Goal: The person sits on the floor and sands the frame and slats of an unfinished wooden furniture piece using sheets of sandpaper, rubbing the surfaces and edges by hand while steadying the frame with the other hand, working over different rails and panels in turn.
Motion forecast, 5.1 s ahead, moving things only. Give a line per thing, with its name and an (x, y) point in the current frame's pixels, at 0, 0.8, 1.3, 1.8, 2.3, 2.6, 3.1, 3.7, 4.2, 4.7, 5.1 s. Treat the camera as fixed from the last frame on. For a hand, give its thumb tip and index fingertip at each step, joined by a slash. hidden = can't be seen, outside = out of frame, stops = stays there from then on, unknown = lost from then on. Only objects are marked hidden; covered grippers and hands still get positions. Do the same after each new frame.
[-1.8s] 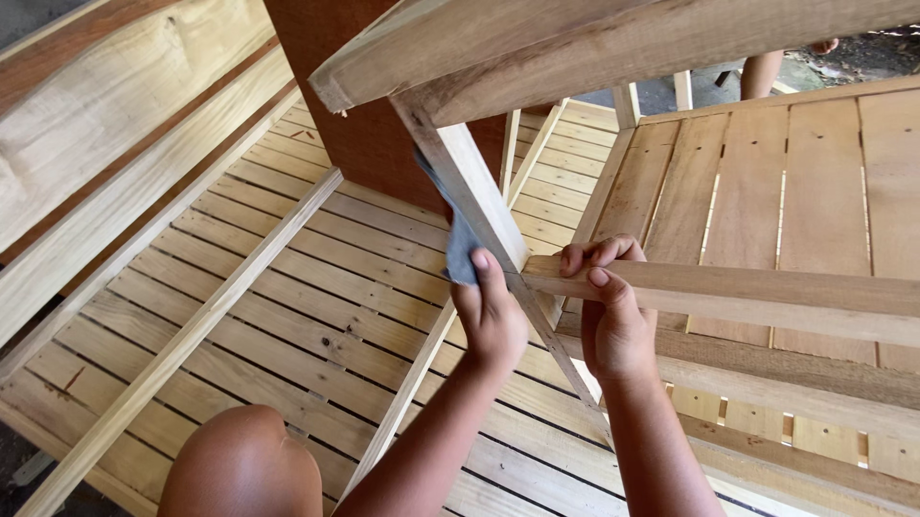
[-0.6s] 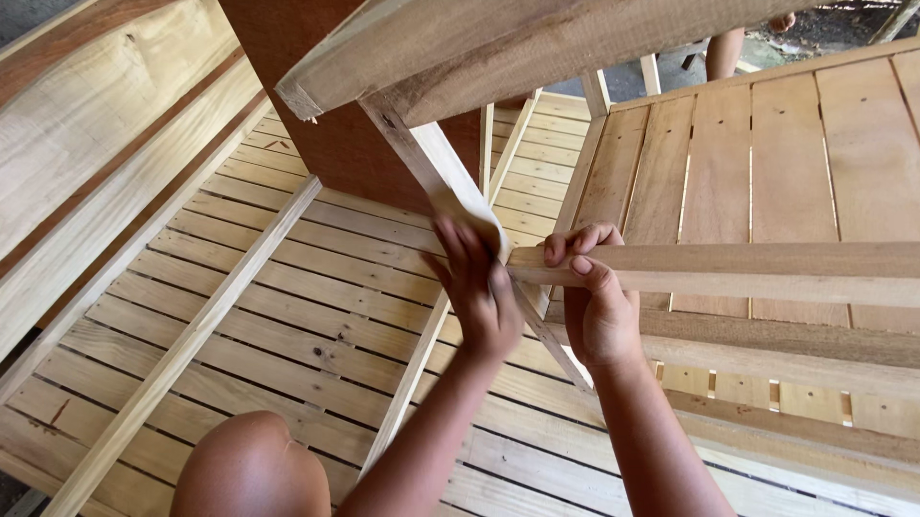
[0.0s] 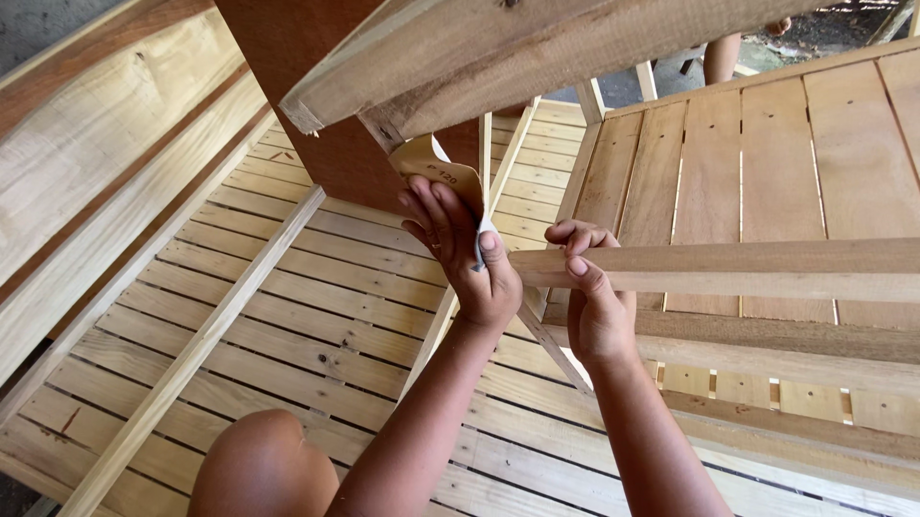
sandpaper sheet, black with tan backing: (448, 187) (466, 205) (462, 197) (477, 236) (496, 295) (435, 176) (486, 187) (492, 193) (520, 232) (503, 211) (494, 207)
left hand: (491, 254)/(452, 215) (506, 269)/(496, 225) (504, 265)/(485, 221) (515, 286)/(491, 241) (523, 308)/(503, 258) (478, 246)/(447, 202) (424, 207)/(457, 192) (434, 209)/(471, 191) (470, 254)/(505, 230) (487, 244)/(503, 233) (482, 237)/(499, 220)
right hand: (575, 266)/(575, 251) (609, 271)/(574, 251) (613, 270)/(579, 252) (616, 272)/(583, 250) (618, 274)/(582, 251) (614, 275)/(579, 253) (609, 274)/(581, 254) (606, 271)/(628, 234) (613, 275)/(620, 246) (618, 276)/(606, 257) (617, 276)/(621, 246)

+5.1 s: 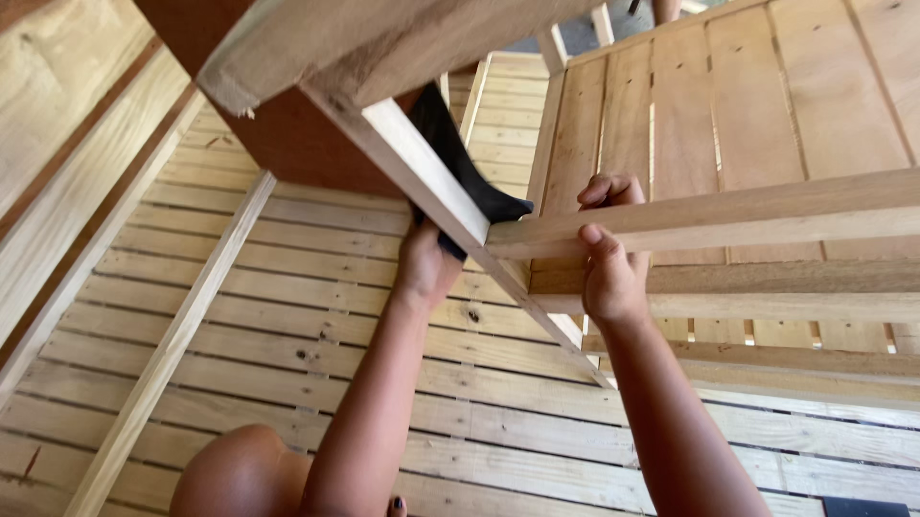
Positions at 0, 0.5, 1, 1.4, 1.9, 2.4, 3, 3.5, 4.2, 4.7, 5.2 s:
sandpaper sheet, black with tan backing: (453, 172) (520, 192) (506, 186) (518, 204) (502, 205) (470, 225) (445, 251) (418, 328) (688, 400) (592, 347) (577, 353)
left hand: (444, 205)/(459, 186) (502, 210)/(512, 209) (506, 210)/(516, 212) (493, 213)/(508, 216) (487, 234)/(493, 237) (447, 246)/(461, 226) (441, 275)/(438, 244) (444, 345)/(448, 358) (483, 317)/(504, 226) (520, 283)/(520, 271) (514, 283)/(507, 270)
right hand: (585, 230)/(587, 199) (585, 232)/(594, 197) (581, 227)/(594, 196) (577, 235)/(587, 204) (575, 240)/(583, 208) (573, 245)/(571, 219) (574, 244)/(571, 218) (516, 435)/(506, 293) (639, 422)/(668, 358) (525, 323)/(538, 301) (530, 348)/(540, 299)

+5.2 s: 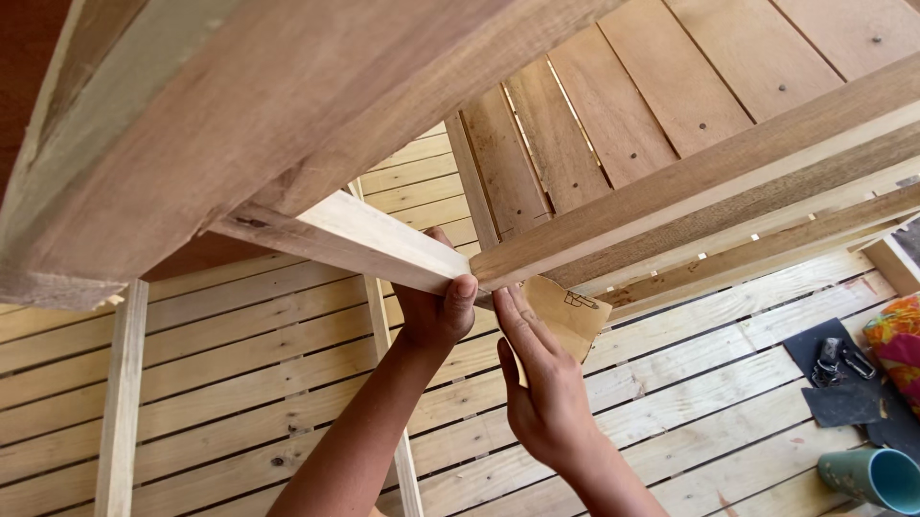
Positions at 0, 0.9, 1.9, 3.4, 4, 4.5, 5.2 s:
sandpaper sheet, black with tan backing: (558, 319) (714, 314) (548, 286) (566, 295) (579, 294) (559, 290) (577, 290)
left hand: (476, 280)/(455, 267) (471, 286)/(447, 267) (465, 282)/(444, 272) (457, 286)/(435, 280) (458, 289)/(439, 279) (451, 297)/(436, 282) (449, 290)/(435, 280)
right hand: (512, 333)/(502, 284) (718, 348)/(710, 306) (500, 330)/(490, 297) (462, 342)/(486, 297) (497, 313)/(497, 287) (489, 326)/(486, 287) (503, 319)/(497, 282)

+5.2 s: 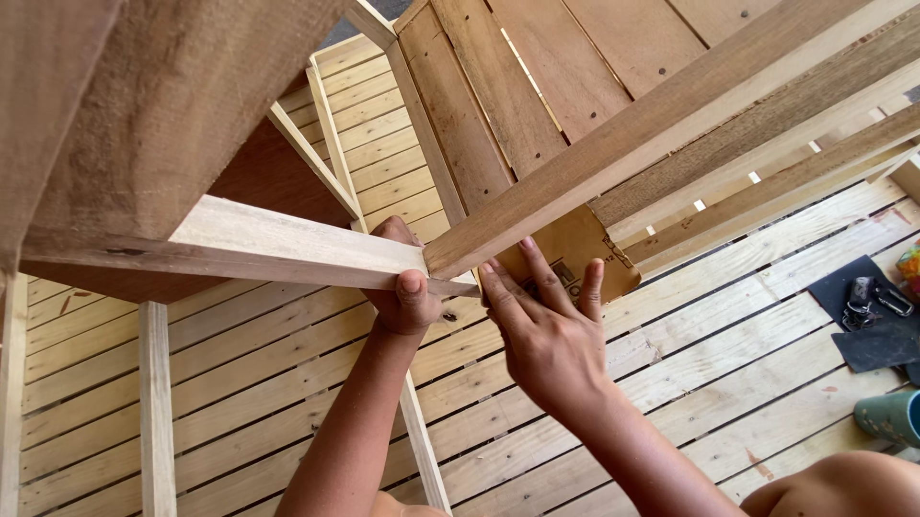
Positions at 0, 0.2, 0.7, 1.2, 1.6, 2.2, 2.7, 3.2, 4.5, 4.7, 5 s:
sandpaper sheet, black with tan backing: (561, 258) (541, 258) (558, 258) (557, 257) (556, 268) (555, 252) (563, 263) (537, 260) (637, 222) (610, 246) (643, 219)
left hand: (416, 275)/(413, 266) (416, 273)/(414, 263) (422, 272)/(412, 263) (423, 269)/(412, 262) (415, 265)/(404, 264) (417, 260)/(405, 262) (422, 269)/(411, 263) (420, 267)/(411, 263) (451, 259)/(403, 209) (459, 255)/(412, 204) (465, 254)/(420, 202)
right hand: (488, 298)/(476, 261) (487, 302)/(477, 269) (487, 297)/(484, 248) (498, 309)/(491, 254) (504, 310)/(489, 258) (520, 308)/(493, 249) (516, 306)/(493, 245) (501, 323)/(475, 263) (605, 283)/(541, 240) (556, 291)/(512, 250) (618, 294)/(555, 242)

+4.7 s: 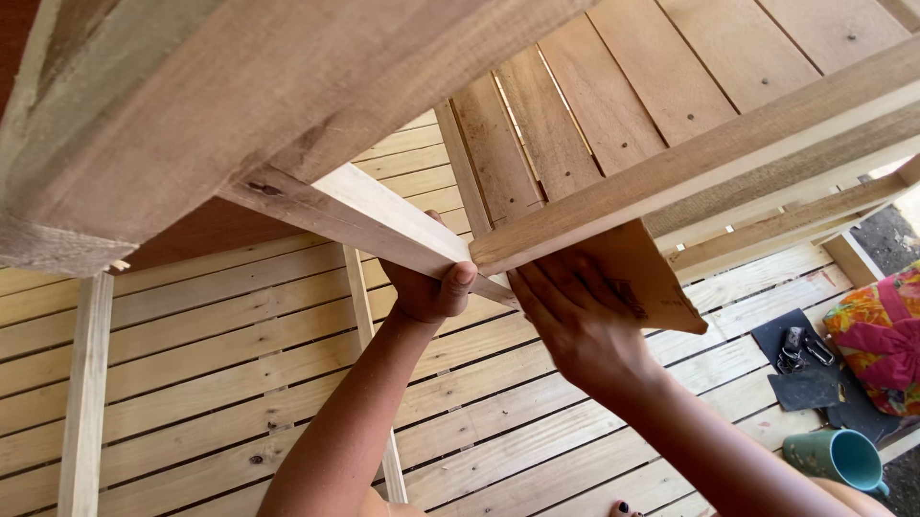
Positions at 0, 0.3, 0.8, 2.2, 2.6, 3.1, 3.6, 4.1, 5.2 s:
sandpaper sheet, black with tan backing: (611, 280) (639, 260) (601, 270) (603, 261) (594, 265) (586, 261) (595, 260) (585, 260) (635, 242)
left hand: (472, 270)/(427, 215) (478, 270)/(436, 214) (467, 272)/(425, 216) (475, 256)/(426, 217) (477, 253)/(437, 227) (473, 254)/(432, 224) (467, 252)/(427, 224) (450, 267)/(342, 235) (622, 209)/(593, 176)
right hand: (555, 314)/(521, 272) (606, 324)/(559, 269) (569, 311)/(528, 262) (563, 286)/(544, 254) (559, 290)/(539, 258) (543, 300)/(519, 277) (526, 313)/(507, 281) (535, 311)/(505, 267) (600, 276)/(576, 261)

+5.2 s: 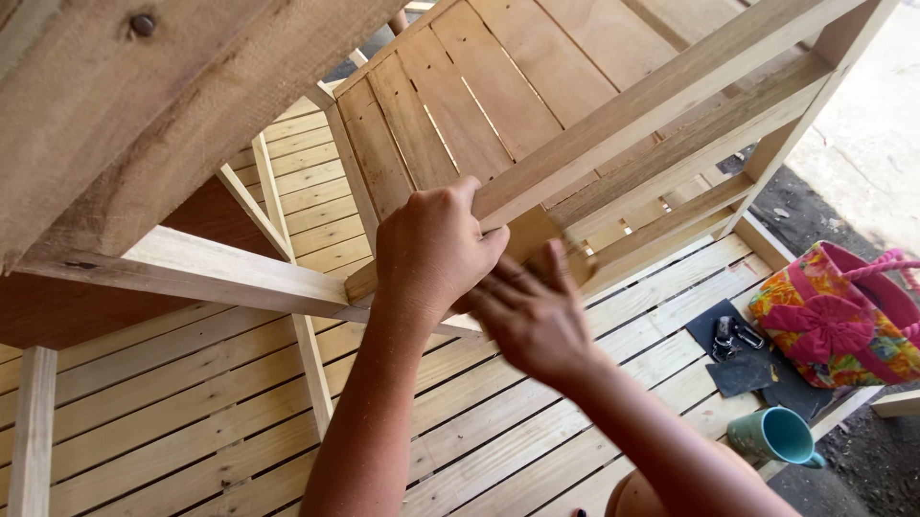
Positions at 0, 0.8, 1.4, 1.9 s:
sandpaper sheet, black with tan backing: (532, 256) (760, 131) (623, 237) (734, 121)
left hand: (502, 230)/(476, 204) (507, 234)/(479, 213) (546, 252)/(507, 242) (571, 210)/(500, 186)
right hand: (507, 291)/(484, 280) (669, 164)/(657, 159) (613, 238)/(591, 234) (662, 172)/(668, 131)

